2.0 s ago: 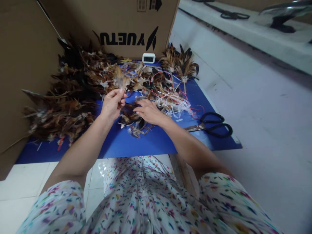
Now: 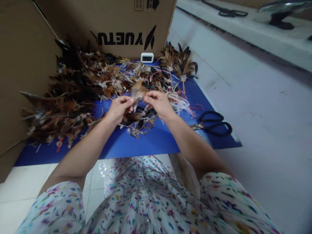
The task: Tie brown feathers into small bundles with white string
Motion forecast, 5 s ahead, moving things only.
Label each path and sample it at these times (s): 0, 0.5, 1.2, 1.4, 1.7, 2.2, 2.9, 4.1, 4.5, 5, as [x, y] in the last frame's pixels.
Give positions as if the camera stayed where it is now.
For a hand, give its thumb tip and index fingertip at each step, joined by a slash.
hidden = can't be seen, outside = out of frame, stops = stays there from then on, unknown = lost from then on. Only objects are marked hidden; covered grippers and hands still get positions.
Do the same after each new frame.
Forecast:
small bunch of brown feathers: [138, 92] [142, 94] [142, 93] [141, 94] [140, 93] [131, 82] [128, 82] [142, 92] [144, 94] [138, 93]
left hand: [138, 99]/[133, 102] [140, 102]/[136, 105] [140, 101]/[135, 105] [140, 102]/[136, 105] [141, 102]/[136, 105] [132, 92]/[127, 97] [130, 92]/[125, 96] [140, 103]/[136, 105] [140, 104]/[137, 105] [139, 100]/[133, 103]
right hand: [141, 97]/[144, 98] [142, 92]/[146, 96] [138, 96]/[143, 96] [138, 97]/[143, 98] [138, 98]/[142, 99] [138, 104]/[135, 103] [140, 104]/[138, 102] [143, 95]/[146, 87] [137, 101]/[139, 102] [140, 98]/[142, 95]

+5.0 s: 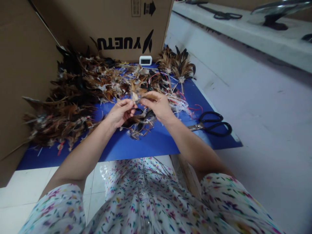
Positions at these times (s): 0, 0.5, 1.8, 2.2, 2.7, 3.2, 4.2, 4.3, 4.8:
small bunch of brown feathers: [137, 96] [139, 95] [142, 99] [143, 100] [144, 101] [143, 101] [142, 101] [143, 101] [142, 97]
left hand: [138, 102]/[132, 105] [139, 104]/[133, 108] [138, 107]/[135, 108] [138, 108]/[135, 109] [138, 107]/[135, 109] [138, 108]/[135, 109] [139, 108]/[135, 110] [139, 108]/[136, 110] [138, 104]/[134, 107]
right hand: [139, 101]/[141, 98] [138, 102]/[141, 101] [138, 106]/[138, 104] [139, 106]/[139, 106] [137, 106]/[139, 104] [138, 105]/[139, 105] [141, 104]/[140, 107] [142, 104]/[140, 107] [137, 104]/[141, 94]

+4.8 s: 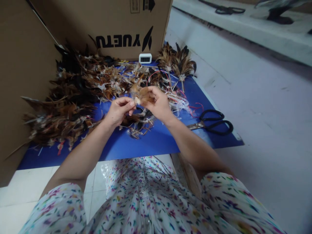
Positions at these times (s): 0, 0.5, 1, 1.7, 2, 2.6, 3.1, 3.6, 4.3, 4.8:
small bunch of brown feathers: [141, 96] [143, 94] [145, 96] [146, 97] [147, 97] [145, 100] [145, 100] [143, 98] [144, 99] [124, 83]
left hand: [137, 103]/[134, 106] [137, 102]/[134, 105] [135, 103]/[136, 105] [141, 105]/[138, 106] [142, 106]/[138, 107] [141, 110]/[138, 112] [142, 113]/[139, 115] [143, 111]/[137, 113] [143, 107]/[138, 110] [127, 91]/[125, 97]
right hand: [136, 103]/[141, 93] [132, 105]/[140, 104] [134, 102]/[141, 104] [137, 101]/[143, 104] [137, 103]/[145, 105] [136, 108]/[144, 106] [137, 109]/[143, 108] [137, 111]/[141, 108] [136, 106]/[142, 102] [139, 115]/[138, 116]

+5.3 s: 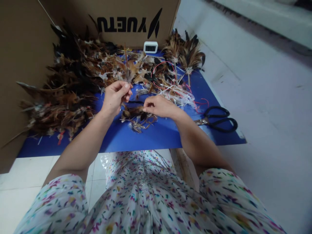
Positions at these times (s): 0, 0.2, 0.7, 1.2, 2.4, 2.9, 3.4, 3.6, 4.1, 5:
small bunch of brown feathers: [131, 72] [133, 75] [143, 84] [147, 88] [148, 90] [140, 78] [137, 73] [137, 73] [141, 80] [118, 63]
left hand: [132, 83]/[129, 89] [134, 85]/[131, 90] [145, 97]/[139, 100] [147, 99]/[140, 103] [146, 99]/[142, 101] [139, 91]/[136, 94] [137, 90]/[133, 92] [138, 90]/[133, 93] [142, 94]/[138, 96] [123, 78]/[117, 81]
right hand: [144, 110]/[145, 111] [144, 99]/[148, 100] [147, 85]/[150, 85] [148, 92]/[147, 89] [145, 92]/[146, 89] [140, 110]/[137, 109] [148, 97]/[146, 96] [149, 92]/[151, 92] [143, 96]/[147, 93] [149, 97]/[148, 97]

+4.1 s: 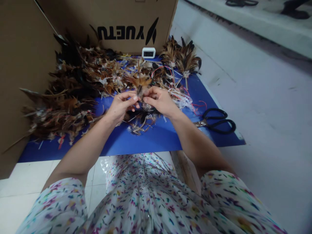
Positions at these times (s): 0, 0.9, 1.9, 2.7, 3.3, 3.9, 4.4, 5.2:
small bunch of brown feathers: [140, 84] [118, 70] [86, 75] [97, 70] [105, 73] [130, 84] [129, 84] [122, 92]
small heap of loose feather scraps: [140, 119] [140, 119] [140, 119] [143, 113] [152, 107] [160, 103] [154, 101] [148, 85]
left hand: [141, 98]/[137, 100] [122, 83]/[117, 86] [91, 87]/[85, 87] [105, 78]/[104, 84] [110, 82]/[109, 86] [131, 97]/[128, 99] [132, 98]/[128, 100] [120, 96]/[123, 100]
right hand: [142, 100]/[146, 97] [148, 101]/[147, 100] [145, 106]/[141, 106] [136, 115]/[135, 109] [121, 120]/[117, 110] [140, 115]/[137, 106] [153, 120]/[144, 111] [147, 103]/[141, 98]

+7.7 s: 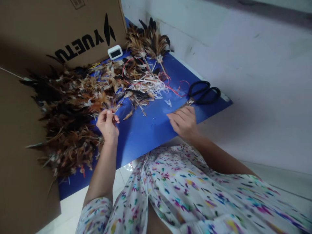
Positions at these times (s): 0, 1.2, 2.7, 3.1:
small bunch of brown feathers: [105, 103] [126, 106] [135, 110] [136, 110]
left hand: [111, 109]/[110, 112] [126, 109]/[128, 114] [133, 113]/[134, 119] [131, 111]/[133, 117]
right hand: [169, 116]/[167, 117] [133, 102]/[131, 100] [133, 107]/[133, 106] [134, 108]/[132, 106]

